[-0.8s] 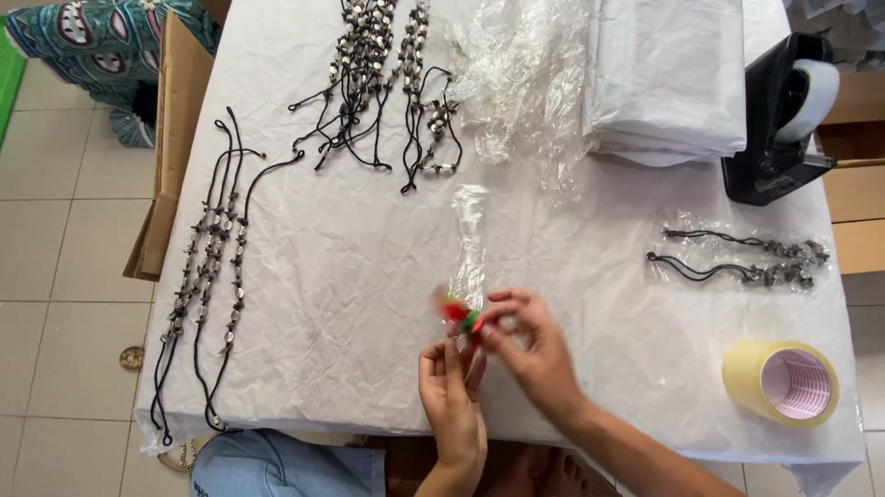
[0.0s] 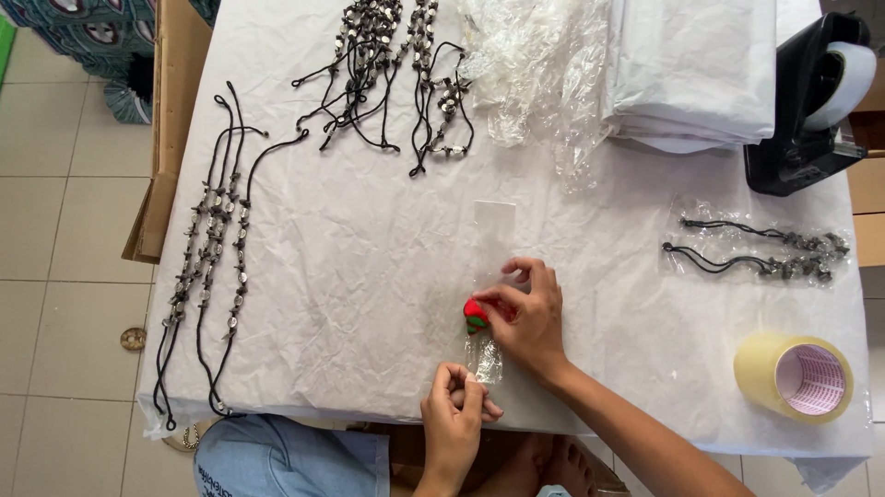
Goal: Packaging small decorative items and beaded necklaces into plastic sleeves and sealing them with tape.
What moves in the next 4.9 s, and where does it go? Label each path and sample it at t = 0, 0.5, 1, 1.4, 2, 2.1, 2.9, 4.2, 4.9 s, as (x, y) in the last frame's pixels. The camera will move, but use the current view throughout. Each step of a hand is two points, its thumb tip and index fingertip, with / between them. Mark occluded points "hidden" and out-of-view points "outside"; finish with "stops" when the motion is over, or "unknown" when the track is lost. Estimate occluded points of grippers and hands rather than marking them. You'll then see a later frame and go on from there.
red and green cloth: (477, 316) (486, 248) (494, 224) (491, 234) (459, 312) (458, 306) (451, 287) (470, 323) (471, 313)
long clear plastic sleeve: (491, 293) (492, 295) (491, 297) (487, 291) (456, 272) (454, 271) (457, 265) (482, 269) (485, 270)
left hand: (474, 375)/(472, 385) (474, 380)/(474, 390) (474, 379)/(474, 390) (475, 366)/(477, 378) (473, 368)/(475, 373) (473, 367)/(474, 374) (509, 396)/(487, 352) (512, 400)/(494, 358) (513, 400)/(499, 361)
right hand: (476, 302)/(476, 297) (489, 229)/(491, 226) (493, 199)/(500, 198) (509, 227)/(501, 218) (471, 330)/(460, 331) (463, 321)/(458, 321) (461, 287)/(459, 293) (482, 327)/(477, 329) (489, 316)/(483, 319)

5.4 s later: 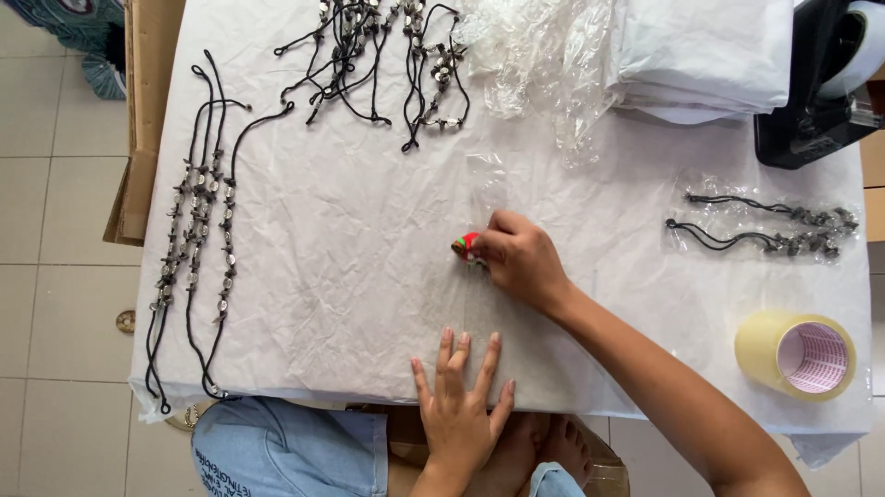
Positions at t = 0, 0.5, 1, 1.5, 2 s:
red and green cloth: (469, 248) (475, 180) (472, 161) (552, 158) (581, 194)
right hand: (478, 243)/(478, 249) (481, 175)/(481, 182) (489, 152)/(490, 161) (556, 159)/(559, 146) (506, 314)/(490, 288)

